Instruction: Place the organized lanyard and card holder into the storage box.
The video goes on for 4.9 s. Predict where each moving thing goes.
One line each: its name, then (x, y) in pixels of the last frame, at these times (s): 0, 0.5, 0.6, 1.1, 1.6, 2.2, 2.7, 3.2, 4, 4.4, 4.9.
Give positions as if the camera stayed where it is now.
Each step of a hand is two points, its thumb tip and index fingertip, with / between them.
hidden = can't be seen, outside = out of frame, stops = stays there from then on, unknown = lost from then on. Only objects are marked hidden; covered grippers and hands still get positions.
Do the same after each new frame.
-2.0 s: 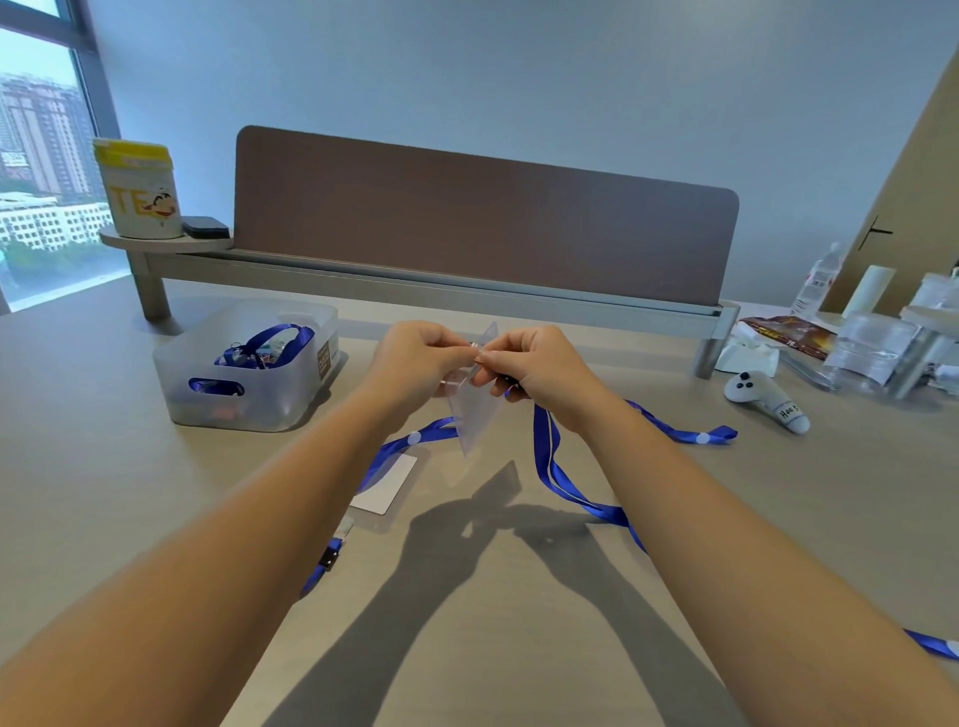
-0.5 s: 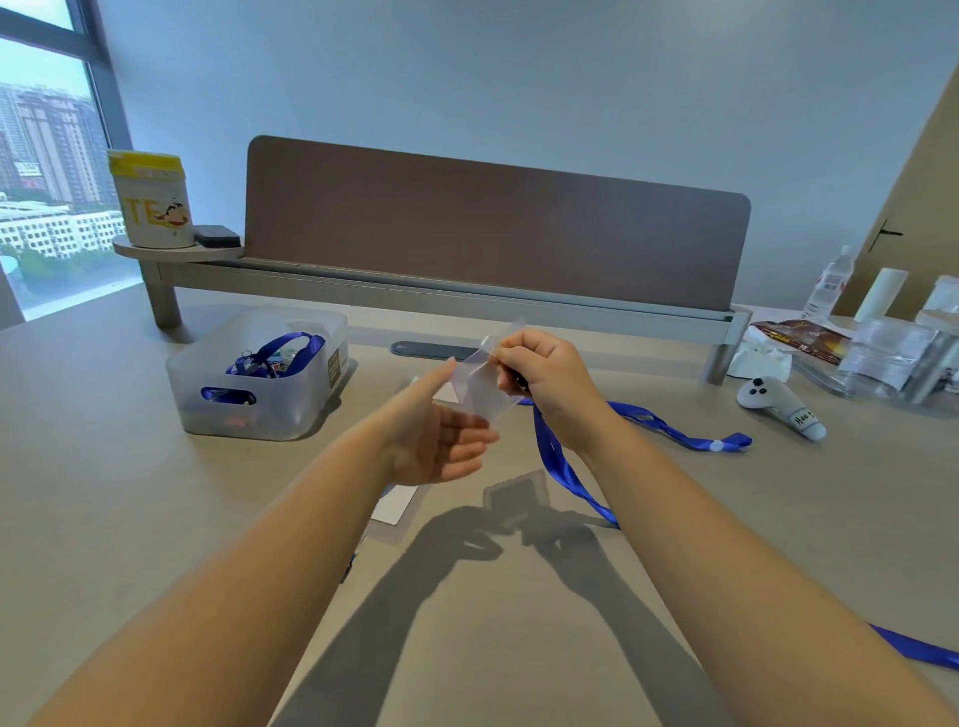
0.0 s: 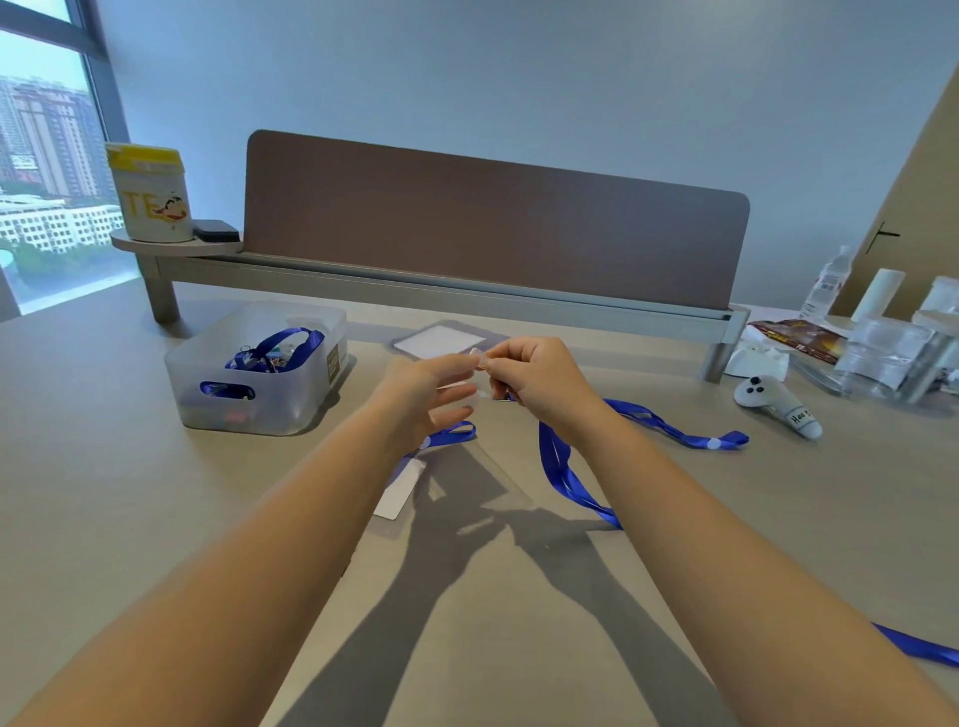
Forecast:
clear card holder with white card: (442, 343) (430, 319) (427, 307) (395, 262) (386, 295) (423, 365) (439, 391) (452, 412) (382, 436) stops
blue lanyard: (566, 480) (557, 476) (558, 473) (543, 440) (582, 351) (654, 370) (637, 411) (624, 445) (638, 457) stops
blue lanyard: (435, 439) (435, 439) (435, 439) (435, 439) (435, 439) (435, 439) (435, 439) (435, 439) (340, 486) (304, 528) (365, 535)
left hand: (484, 359)/(464, 363) (468, 356)/(428, 338) (467, 356)/(425, 328) (433, 303)/(422, 296) (400, 309)/(418, 312) (427, 375)/(433, 377) unknown
right hand: (480, 350)/(470, 367) (469, 354)/(460, 375) (471, 353)/(466, 371) (514, 343)/(506, 362) (592, 322)/(562, 333) (692, 362)/(689, 360) unknown

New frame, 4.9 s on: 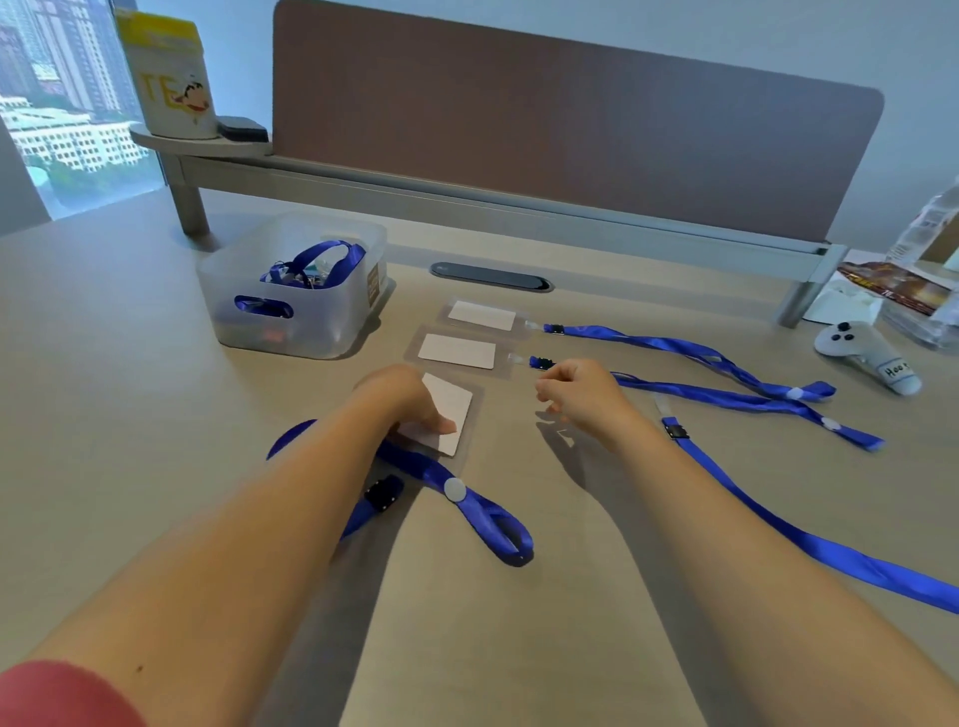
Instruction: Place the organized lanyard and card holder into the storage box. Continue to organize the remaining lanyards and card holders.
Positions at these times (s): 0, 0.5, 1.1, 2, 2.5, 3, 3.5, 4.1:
clear card holder with white card: (442, 415) (426, 247) (398, 232) (436, 396) (429, 375) (441, 374) (461, 312) (423, 279)
blue lanyard: (412, 468) (431, 391) (495, 504) (563, 549) (532, 553) (541, 565) (522, 551) (587, 538)
left hand: (450, 418)/(409, 399) (401, 233)/(413, 234) (369, 239)/(353, 239) (440, 259)/(440, 270) (434, 349)/(436, 315) (445, 293)/(428, 296) (469, 265)/(453, 210) (402, 268)/(402, 273)
right hand: (538, 380)/(530, 384) (506, 373)/(507, 366) (475, 258)/(459, 264) (468, 273)/(481, 285) (475, 306)/(468, 319) (468, 271)/(455, 295) (476, 256)/(480, 277) (497, 275)/(494, 289)

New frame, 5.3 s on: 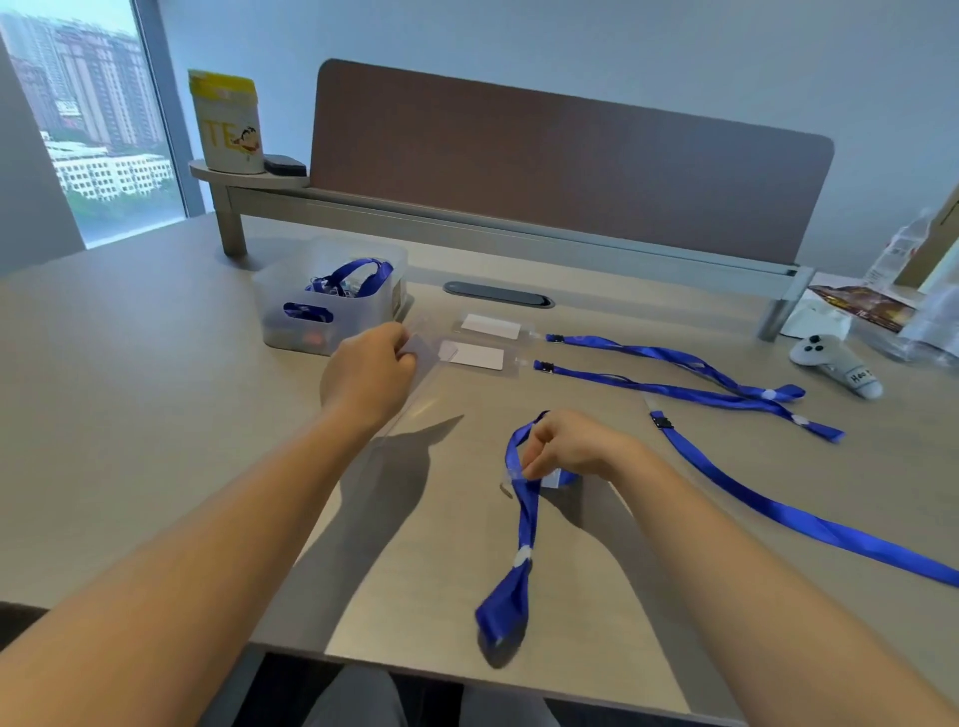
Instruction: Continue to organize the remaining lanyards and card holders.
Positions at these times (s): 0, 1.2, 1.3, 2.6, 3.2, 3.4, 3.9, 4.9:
clear card holder with white card: (421, 357) (280, 293) (264, 281) (431, 296) (536, 368) (539, 367) (516, 363) (540, 331)
blue lanyard: (526, 510) (416, 244) (395, 220) (337, 280) stops
blue lanyard: (802, 520) (802, 520) (802, 520) (802, 520) (901, 530) (919, 518) (884, 491) hidden
left hand: (410, 335)/(406, 347) (265, 247)/(263, 247) (246, 232)/(242, 233) (415, 269)/(417, 290) (527, 355)/(521, 366) (527, 354)/(522, 368) (506, 324)/(507, 311) (538, 302)/(539, 287)
right hand: (522, 475)/(527, 469) (431, 209)/(443, 201) (421, 179)/(431, 171) (556, 352)/(546, 350) (673, 449)/(667, 461) (636, 443)/(662, 451) (628, 408)/(635, 432) (568, 310)/(561, 327)

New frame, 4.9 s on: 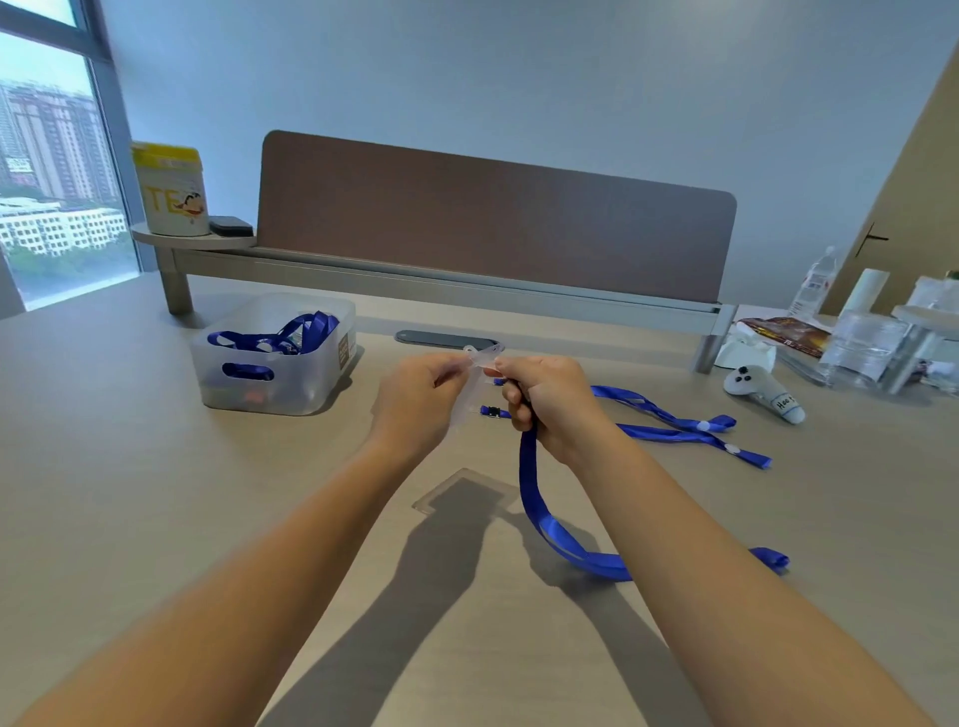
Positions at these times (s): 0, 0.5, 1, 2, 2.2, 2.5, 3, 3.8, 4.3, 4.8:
clear card holder with white card: (469, 382) (445, 370) (469, 382) (482, 403) (470, 402) (464, 389) (429, 374) (385, 337) (380, 421) (387, 444)
blue lanyard: (577, 555) (561, 557) (568, 551) (583, 528) (580, 524) (578, 521) (573, 547) (577, 394) (613, 432) (624, 470)
left hand: (463, 356)/(467, 340) (430, 420)/(459, 372) (475, 365)/(489, 352) (483, 366)/(472, 376) (475, 370)/(471, 386) (436, 391)/(447, 464) (441, 373)/(440, 375) (383, 345)/(391, 343) (369, 433)/(377, 432) (382, 459)/(381, 452)
right hand: (493, 362)/(485, 378) (486, 353)/(473, 377) (480, 368)/(461, 380) (483, 369)/(472, 384) (473, 374)/(463, 389) (476, 354)/(470, 374) (468, 390)/(466, 401) (580, 361)/(532, 366) (687, 430)/(680, 422) (715, 465)/(710, 460)

